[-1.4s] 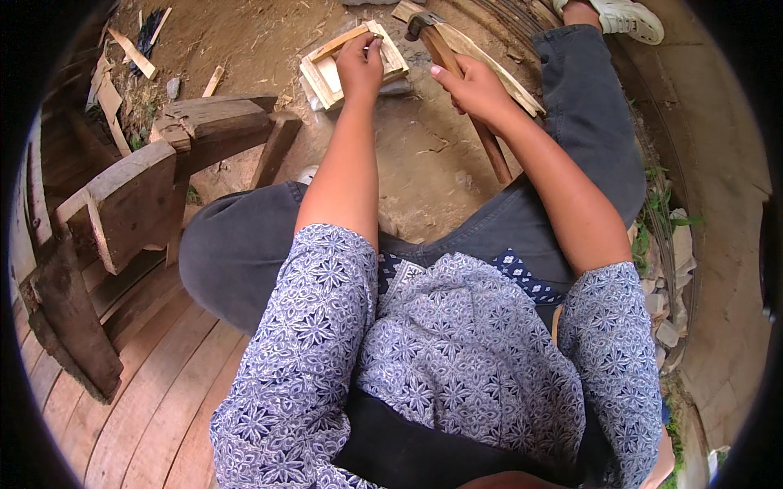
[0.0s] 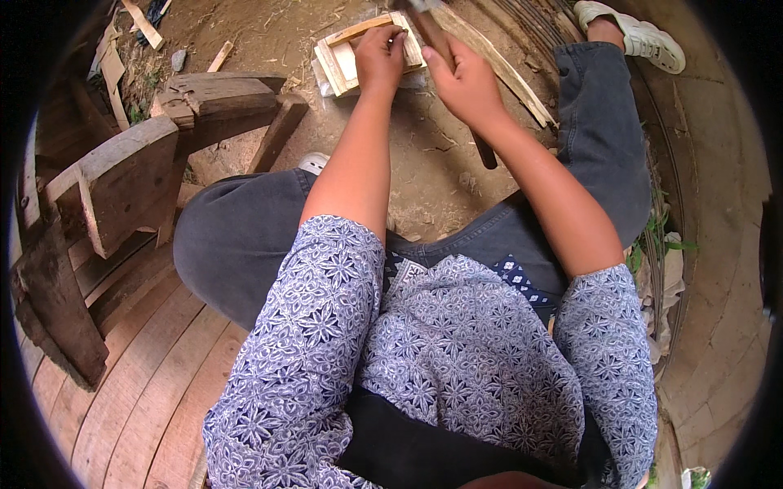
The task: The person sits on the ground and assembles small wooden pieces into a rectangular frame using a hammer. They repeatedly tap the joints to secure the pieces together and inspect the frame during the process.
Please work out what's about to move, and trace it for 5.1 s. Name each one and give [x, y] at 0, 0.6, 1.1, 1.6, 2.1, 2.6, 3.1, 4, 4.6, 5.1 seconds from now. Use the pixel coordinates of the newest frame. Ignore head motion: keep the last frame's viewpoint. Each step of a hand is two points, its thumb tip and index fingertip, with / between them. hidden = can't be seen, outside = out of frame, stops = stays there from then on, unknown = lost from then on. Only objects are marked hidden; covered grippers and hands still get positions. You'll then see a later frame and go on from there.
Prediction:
claw hammer with wooden handle: [449, 66] [449, 70] [433, 65] [434, 41] [422, 83] [431, 77] [434, 45] [445, 45] [405, 79] [437, 50]
small rectangular wooden frame: [368, 54] [367, 55] [351, 63] [342, 54] [344, 51] [343, 63] [340, 59] [343, 59] [342, 62] [336, 67]
left hand: [403, 36]/[398, 30] [400, 39]/[395, 33] [396, 73]/[378, 66] [392, 64]/[373, 60] [394, 67]/[374, 61] [390, 69]/[370, 64] [391, 72]/[365, 65] [385, 79]/[357, 63] [383, 83]/[356, 67] [374, 88]/[350, 72]
right hand: [423, 57]/[428, 50] [425, 59]/[431, 57] [405, 50]/[407, 37] [405, 38]/[409, 15] [404, 56]/[412, 38] [412, 58]/[422, 61] [407, 43]/[413, 27] [415, 46]/[428, 38] [377, 75]/[386, 47] [392, 61]/[399, 41]

